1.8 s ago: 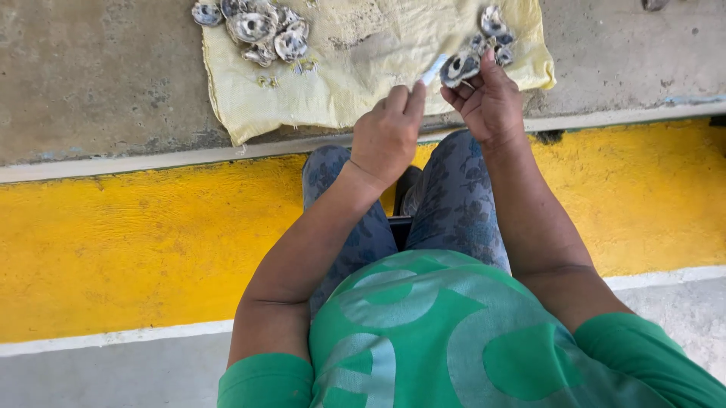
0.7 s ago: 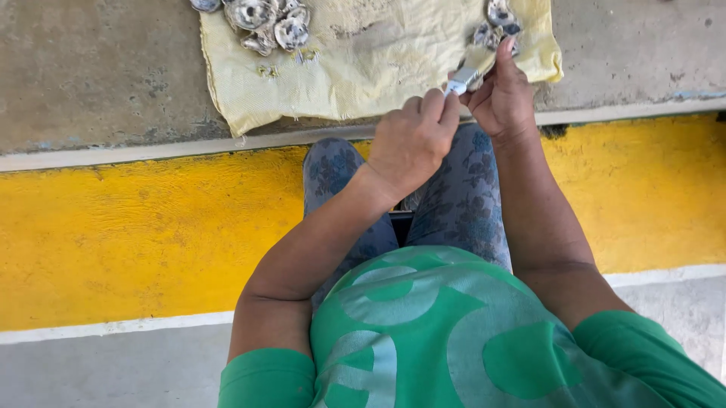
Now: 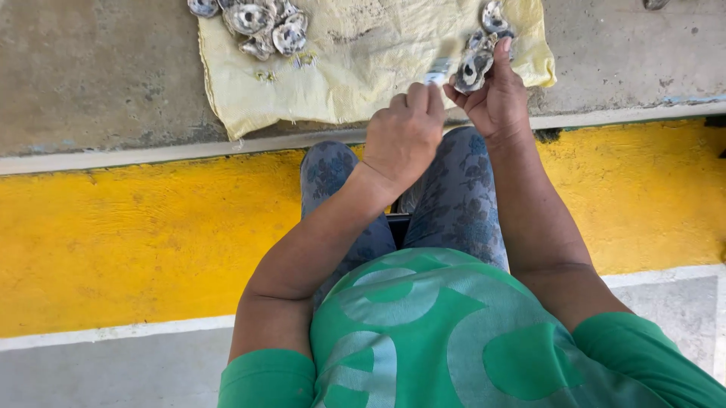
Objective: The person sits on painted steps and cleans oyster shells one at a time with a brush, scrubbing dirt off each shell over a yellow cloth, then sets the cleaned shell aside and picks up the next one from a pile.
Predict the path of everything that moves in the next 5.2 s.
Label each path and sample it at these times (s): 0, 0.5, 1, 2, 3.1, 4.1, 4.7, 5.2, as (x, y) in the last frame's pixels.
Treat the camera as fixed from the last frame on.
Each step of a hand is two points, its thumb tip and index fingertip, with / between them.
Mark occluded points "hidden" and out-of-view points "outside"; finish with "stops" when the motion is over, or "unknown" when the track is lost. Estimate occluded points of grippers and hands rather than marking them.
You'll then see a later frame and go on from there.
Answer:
small white-handled brush: (437, 75) (460, 78) (427, 62) (415, 62) (440, 93) (435, 95) (442, 80) (453, 94)
gray and white oyster shell: (473, 70) (473, 73) (472, 66) (477, 55) (474, 68) (463, 84) (471, 81) (474, 82)
left hand: (433, 113)/(434, 89) (439, 111)/(438, 93) (420, 100)/(421, 74) (409, 106)/(407, 85) (417, 131)/(424, 104) (417, 126)/(419, 102) (427, 123)/(431, 96) (434, 124)/(438, 100)
right hand: (511, 42)/(473, 43) (509, 40)/(477, 47) (509, 40)/(475, 44) (511, 43)/(488, 36) (505, 38)/(479, 50) (488, 58)/(462, 65) (498, 54)/(469, 61) (499, 54)/(465, 58)

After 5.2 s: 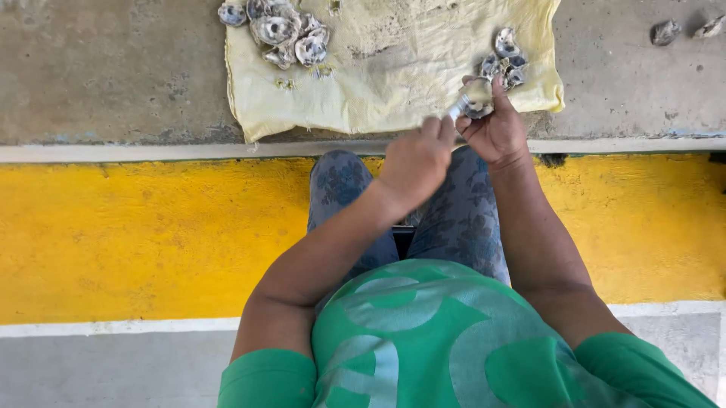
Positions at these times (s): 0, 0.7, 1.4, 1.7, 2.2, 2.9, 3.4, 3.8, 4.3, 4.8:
small white-handled brush: (458, 108) (454, 114) (454, 104) (445, 95) (445, 99) (431, 95) (450, 94) (458, 83) (424, 81) (462, 90)
gray and white oyster shell: (478, 97) (471, 93) (472, 86) (469, 97) (464, 95) (475, 75) (483, 74) (478, 72) (467, 83) (468, 82)
left hand: (438, 135)/(443, 112) (433, 137)/(437, 114) (429, 141)/(434, 117) (425, 132)/(429, 111) (423, 121)/(424, 106) (422, 114)/(419, 106) (430, 126)/(431, 108) (427, 121)/(431, 99) (418, 115)/(419, 95) (429, 121)/(432, 99)
right hand: (502, 72)/(470, 74) (499, 75)/(469, 79) (497, 72)/(473, 78) (494, 74)/(473, 78) (487, 80)/(471, 70) (498, 69)/(486, 51) (505, 68)/(493, 50) (498, 73)/(485, 59) (491, 77)/(477, 64) (492, 76)/(478, 61)

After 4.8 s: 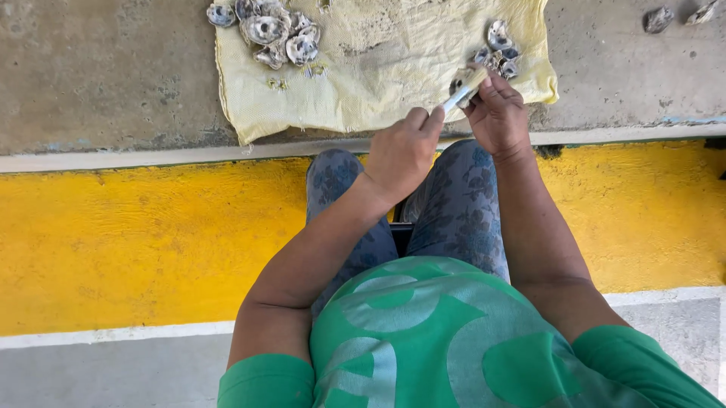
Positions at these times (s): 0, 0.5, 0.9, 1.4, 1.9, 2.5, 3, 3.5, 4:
small white-handled brush: (458, 96) (458, 96) (441, 109) (444, 98) (438, 98) (442, 112) (420, 91) (433, 103) (447, 108)
gray and white oyster shell: (464, 88) (477, 82) (475, 79) (476, 73) (474, 84) (473, 99) (467, 99) (472, 91) (461, 87)
left hand: (426, 127)/(428, 105) (428, 132)/(438, 110) (423, 134)/(428, 121) (421, 135)/(422, 121) (418, 131)/(421, 109) (417, 133)/(422, 110) (405, 123)/(407, 103) (416, 134)/(416, 113) (420, 138)/(418, 120)
right hand: (487, 82)/(474, 68) (500, 81)/(486, 62) (495, 76)/(482, 59) (496, 76)/(484, 58) (499, 74)/(483, 63) (494, 78)/(476, 78) (488, 84)/(474, 74) (474, 95)/(475, 78) (476, 101)/(473, 91)

